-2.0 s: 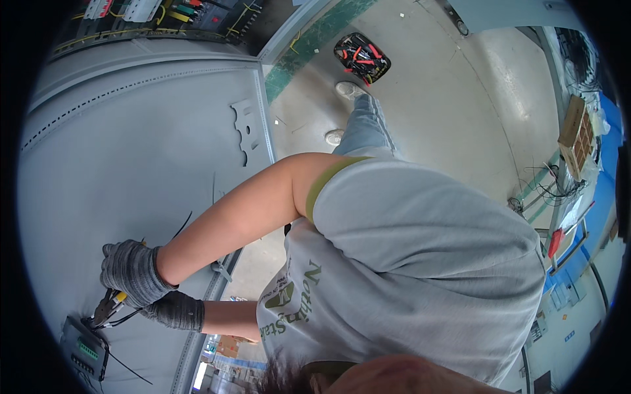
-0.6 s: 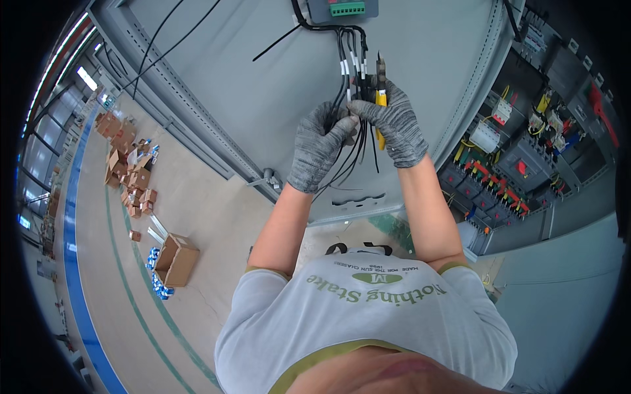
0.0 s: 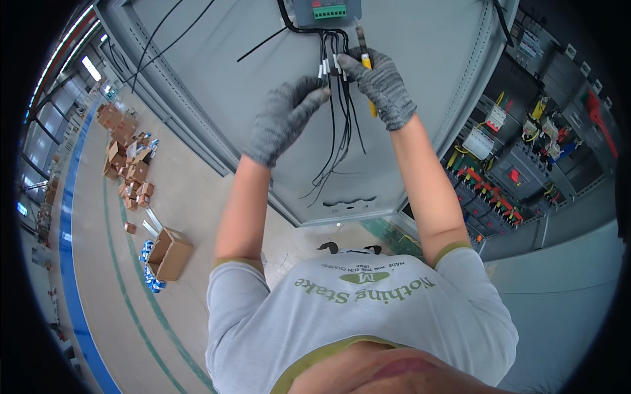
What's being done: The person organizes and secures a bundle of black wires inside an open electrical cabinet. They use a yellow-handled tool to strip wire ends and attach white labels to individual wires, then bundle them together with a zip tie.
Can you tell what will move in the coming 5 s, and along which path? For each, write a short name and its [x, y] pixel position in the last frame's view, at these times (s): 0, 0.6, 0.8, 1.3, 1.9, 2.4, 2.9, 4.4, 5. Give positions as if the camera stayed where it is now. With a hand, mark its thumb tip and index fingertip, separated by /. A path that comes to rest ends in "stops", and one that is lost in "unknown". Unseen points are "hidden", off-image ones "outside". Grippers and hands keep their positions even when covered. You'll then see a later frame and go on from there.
yellow-handled cutting pliers: [366, 61] [369, 44] [376, 54] [375, 68] [380, 55] [371, 34] [370, 38] [375, 78] [378, 64]
bundle of black wires with white labels: [338, 89] [347, 86] [346, 85] [348, 87] [346, 82] [347, 76] [347, 81] [345, 89] [354, 80]
left hand: [325, 93]/[324, 90] [344, 77]/[348, 75] [342, 77]/[346, 74] [348, 82]/[348, 76] [349, 76]/[349, 71] [344, 66]/[344, 61] [350, 69]/[346, 61] [343, 93]/[358, 100] [325, 59]/[331, 59]
right hand: [339, 60]/[346, 60] [339, 53]/[354, 52] [347, 65]/[356, 53] [347, 73]/[358, 60] [348, 54]/[357, 49] [344, 38]/[352, 26] [341, 41]/[344, 23] [347, 81]/[355, 72] [352, 68]/[362, 57]

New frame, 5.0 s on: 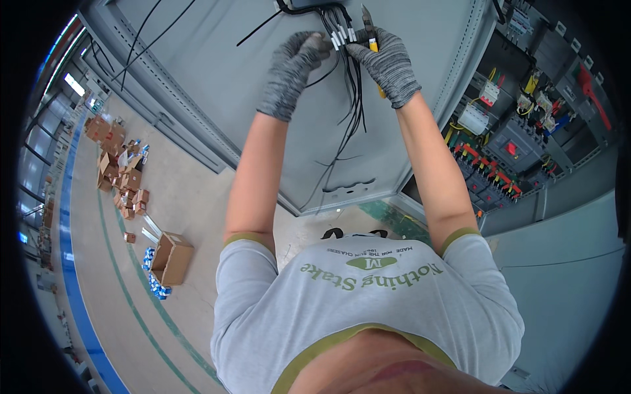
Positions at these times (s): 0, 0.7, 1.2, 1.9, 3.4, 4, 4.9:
yellow-handled cutting pliers: [373, 44] [374, 45] [357, 80] [372, 96] [378, 92] [373, 54] [383, 106]
left hand: [320, 41]/[325, 41] [338, 27]/[338, 22] [345, 24]/[345, 17] [352, 41]/[355, 32] [353, 70]/[349, 68] [353, 68]/[351, 68] [357, 65]/[356, 63]
right hand: [347, 49]/[356, 38] [349, 46]/[352, 43] [332, 74]/[331, 74] [348, 94]/[349, 94] [357, 91]/[362, 83] [345, 54]/[355, 46] [362, 106]/[368, 97]

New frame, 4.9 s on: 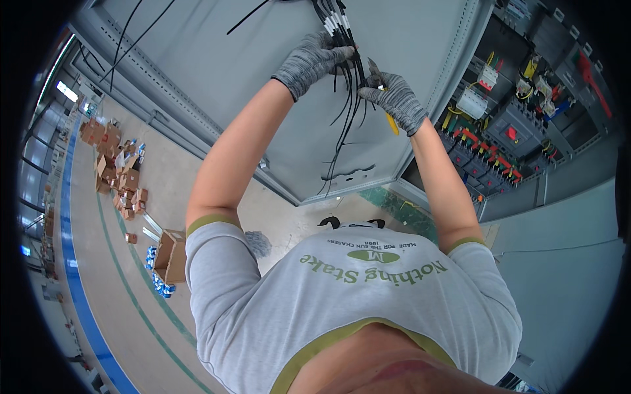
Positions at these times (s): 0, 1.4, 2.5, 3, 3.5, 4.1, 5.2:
yellow-handled cutting pliers: [382, 91] [391, 91] [391, 54] [376, 41] [383, 85] [389, 97] [384, 94]
bundle of black wires with white labels: [347, 54] [357, 70] [342, 53] [342, 52] [345, 59] [355, 62] [356, 60]
left hand: [353, 49]/[352, 47] [363, 50]/[364, 41] [351, 48]/[353, 48] [349, 49]/[349, 51] [351, 48]/[353, 46] [360, 45]/[363, 37] [357, 40]/[361, 31]
right hand: [360, 91]/[366, 81] [367, 82]/[363, 87] [360, 42]/[363, 43] [346, 42]/[351, 39] [357, 88]/[362, 86] [362, 90]/[364, 94] [358, 93]/[358, 98]

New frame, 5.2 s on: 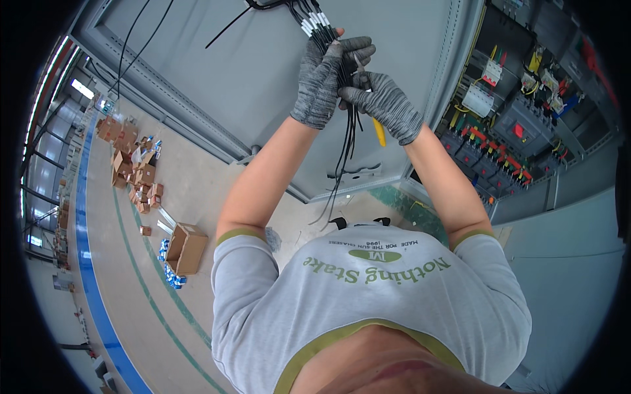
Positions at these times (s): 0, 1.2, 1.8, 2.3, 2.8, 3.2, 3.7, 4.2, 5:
yellow-handled cutting pliers: [369, 92] [366, 93] [391, 187] [397, 95] stops
left hand: [335, 40]/[341, 30] [344, 62]/[340, 58] stops
right hand: [341, 91]/[344, 96] [342, 91]/[342, 90] [383, 193]/[383, 197] [401, 106]/[403, 87] [401, 103]/[402, 87] [395, 104]/[399, 96] [398, 101]/[400, 90] [402, 99]/[405, 90] [396, 101]/[403, 92]

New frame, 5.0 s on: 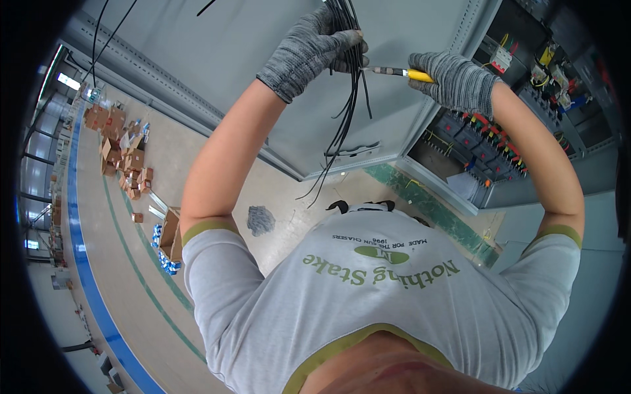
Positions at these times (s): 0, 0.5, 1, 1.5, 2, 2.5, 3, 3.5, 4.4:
right hand: [411, 82]/[417, 74] [417, 88]/[419, 78] [428, 81]/[420, 67] [424, 74]/[420, 61] [403, 94]/[404, 88] [408, 86]/[408, 73] [414, 87]/[416, 76] [409, 87]/[410, 71] [409, 84]/[411, 70]

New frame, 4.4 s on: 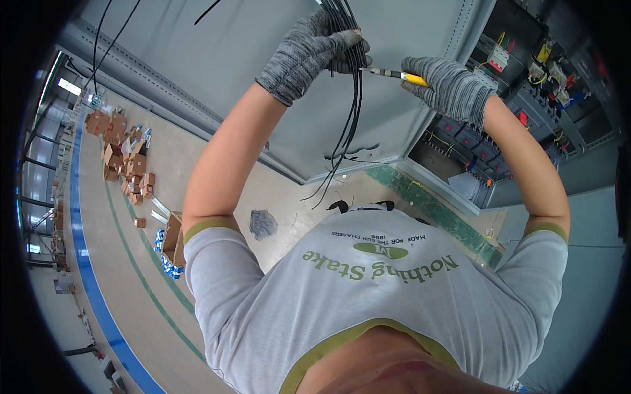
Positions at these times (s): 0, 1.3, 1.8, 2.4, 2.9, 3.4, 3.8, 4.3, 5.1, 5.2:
bundle of black wires with white labels: [350, 36] [349, 39] [347, 37] [350, 37] [345, 27] [342, 23] stops
right hand: [406, 85]/[407, 71] [392, 89]/[398, 79] [397, 82]/[402, 69] [401, 83]/[405, 76] [393, 86]/[401, 78] [403, 80]/[408, 73] [397, 83]/[406, 77] [389, 84]/[393, 75] [392, 85]/[399, 81] [393, 85]/[399, 81]

